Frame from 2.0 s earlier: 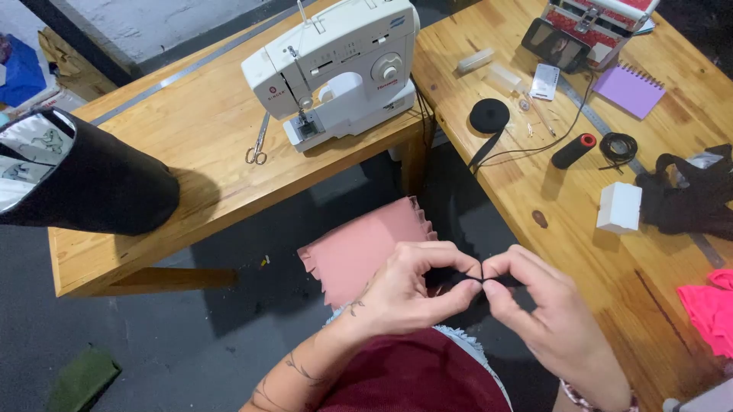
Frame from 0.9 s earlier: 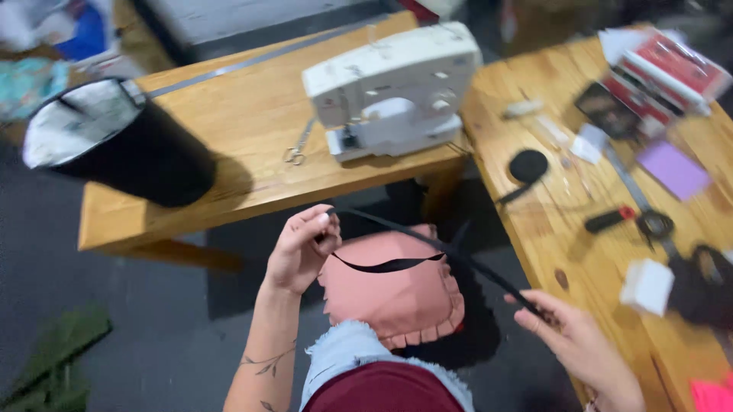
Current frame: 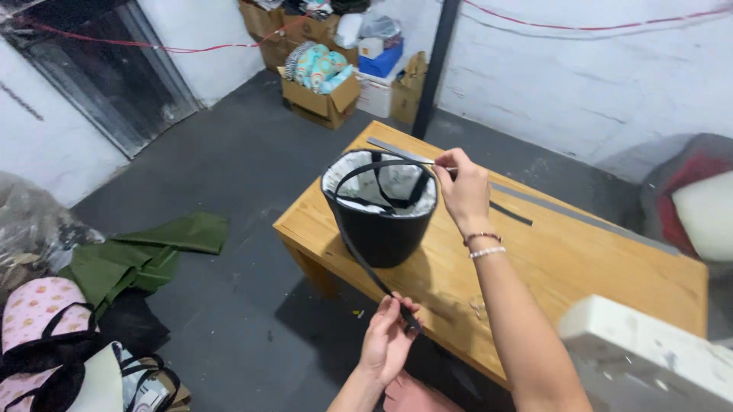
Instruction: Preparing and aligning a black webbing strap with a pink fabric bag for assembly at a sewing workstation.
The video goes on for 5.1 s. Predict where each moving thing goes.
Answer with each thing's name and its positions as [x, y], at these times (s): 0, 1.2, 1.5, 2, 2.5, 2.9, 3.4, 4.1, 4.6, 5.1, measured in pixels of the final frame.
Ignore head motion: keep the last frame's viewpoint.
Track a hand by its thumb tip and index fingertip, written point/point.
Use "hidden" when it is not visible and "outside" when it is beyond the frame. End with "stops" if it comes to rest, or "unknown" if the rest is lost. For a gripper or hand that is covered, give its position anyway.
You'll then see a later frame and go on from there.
black webbing strap: [344, 189] [360, 247] [395, 261] [397, 257] [364, 253] [447, 322] outside outside outside outside
left hand: [396, 302]/[396, 298] [366, 245]/[367, 245] [385, 254]/[385, 248] [386, 252]/[385, 248] [352, 246]/[353, 243] [461, 345]/[465, 345] outside outside outside unknown
right hand: [435, 166]/[437, 165] [418, 177]/[414, 170] [439, 218]/[440, 224] [436, 234]/[428, 231] [425, 279]/[430, 268] [477, 348]/[472, 336] outside outside outside outside

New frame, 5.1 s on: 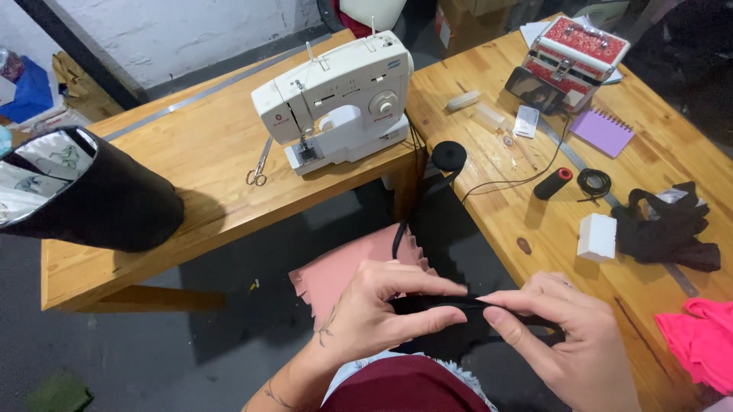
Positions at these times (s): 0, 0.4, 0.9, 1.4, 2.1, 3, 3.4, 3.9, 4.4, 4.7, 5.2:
black webbing strap: [472, 303] [472, 312] [463, 308] [464, 300] [461, 292] [461, 302] [456, 299] [457, 305] [456, 305] [458, 301] [462, 290]
left hand: [461, 321]/[464, 292] [464, 312]/[463, 312] [455, 303]/[447, 305] [455, 296]/[449, 297] [464, 296]/[462, 294] [452, 307]/[451, 302] [446, 311]/[446, 296] [449, 312]/[447, 301] [450, 308]/[449, 312] [450, 300]/[449, 309] [451, 294]/[461, 289]
right hand: [490, 312]/[483, 305] [488, 321]/[481, 313] [481, 322]/[470, 305] [480, 306]/[474, 300] [465, 300]/[456, 290] [469, 322]/[453, 291] [472, 314]/[458, 299] [467, 312]/[465, 313] [464, 310]/[463, 315] [468, 307]/[460, 302] [452, 305]/[455, 274]

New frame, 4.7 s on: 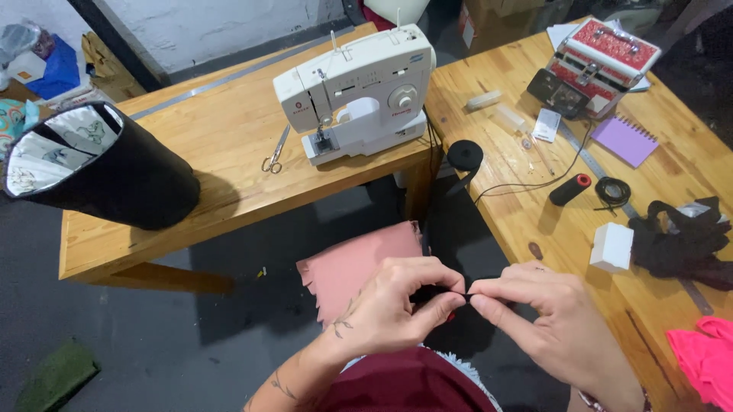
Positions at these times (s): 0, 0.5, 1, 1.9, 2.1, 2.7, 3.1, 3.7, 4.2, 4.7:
black webbing strap: [467, 296] [472, 285] [461, 284] [452, 280] [444, 278] [337, 256] [90, 166] [5, 184] [25, 160] [92, 227]
left hand: [460, 294]/[458, 303] [461, 288]/[471, 283] [452, 291]/[452, 280] [445, 283]/[448, 284] [438, 275]/[440, 284] [229, 241]/[231, 233] [121, 265]/[125, 264] [113, 217]/[111, 216] [99, 231]/[100, 229] [107, 237]/[111, 236]
right hand: [477, 303]/[469, 298] [461, 300]/[466, 270] [473, 290]/[472, 279] [458, 289]/[454, 272] [446, 278]/[452, 277] [421, 223]/[423, 221] [200, 135]/[196, 132] [18, 121]/[25, 116] [102, 107]/[92, 96] [150, 132]/[150, 132]

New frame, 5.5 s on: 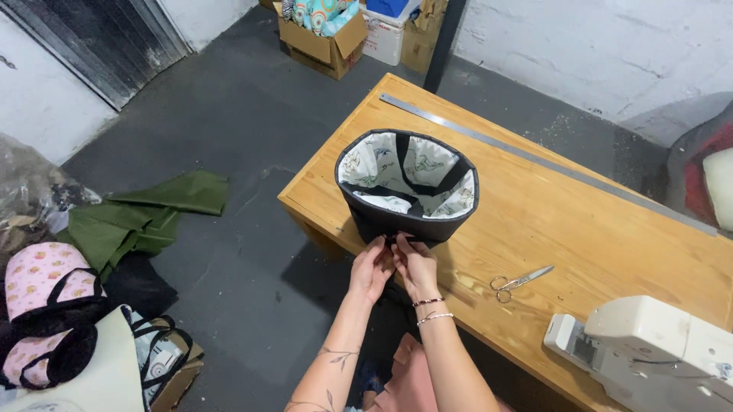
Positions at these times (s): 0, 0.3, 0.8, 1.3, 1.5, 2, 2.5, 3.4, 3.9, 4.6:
black webbing strap: [389, 241] [389, 245] [371, 247] [320, 180] [347, 357] outside [455, 389] outside outside [301, 294]
left hand: [385, 241]/[384, 238] [386, 241]/[383, 237] [365, 240]/[364, 235] [316, 256]/[315, 254] [298, 283]/[302, 278] [274, 348]/[287, 348] [416, 373]/[425, 381] outside [238, 390]/[255, 387] [279, 280]/[284, 276]
right hand: [398, 236]/[400, 241] [398, 232]/[401, 246] [506, 218]/[502, 222] [453, 323]/[439, 331] [544, 384]/[520, 364] outside outside outside outside [281, 305]/[291, 302]

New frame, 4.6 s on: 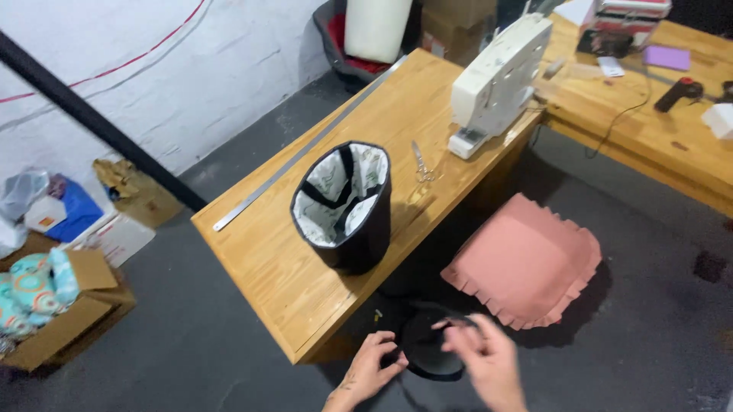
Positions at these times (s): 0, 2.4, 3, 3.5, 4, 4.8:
black webbing strap: [429, 326] [261, 307] [253, 274] [307, 242] [287, 245] [234, 199]
left hand: [405, 362]/[399, 358] [243, 304]/[248, 297] [223, 277]/[233, 274] [244, 233]/[248, 235] [271, 227]/[272, 230] [215, 195]/[215, 204]
right hand: [449, 330]/[444, 324] [289, 373]/[294, 379] [277, 285]/[279, 287] [302, 251]/[308, 252] [299, 283]/[297, 278] [289, 212]/[291, 213]

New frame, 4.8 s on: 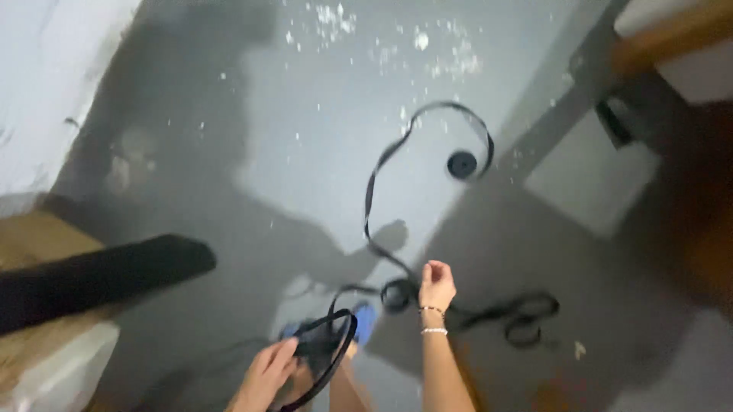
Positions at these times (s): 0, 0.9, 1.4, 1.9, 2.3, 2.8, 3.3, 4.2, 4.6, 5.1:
black webbing strap: [338, 320] [310, 276] outside hidden hidden hidden hidden hidden hidden hidden
roll of black webbing: [462, 165] [446, 193] hidden hidden hidden hidden hidden hidden hidden hidden
left hand: [293, 339]/[300, 352] [311, 300]/[305, 308] outside unknown
right hand: [429, 264]/[431, 262] [433, 192]/[468, 180] unknown

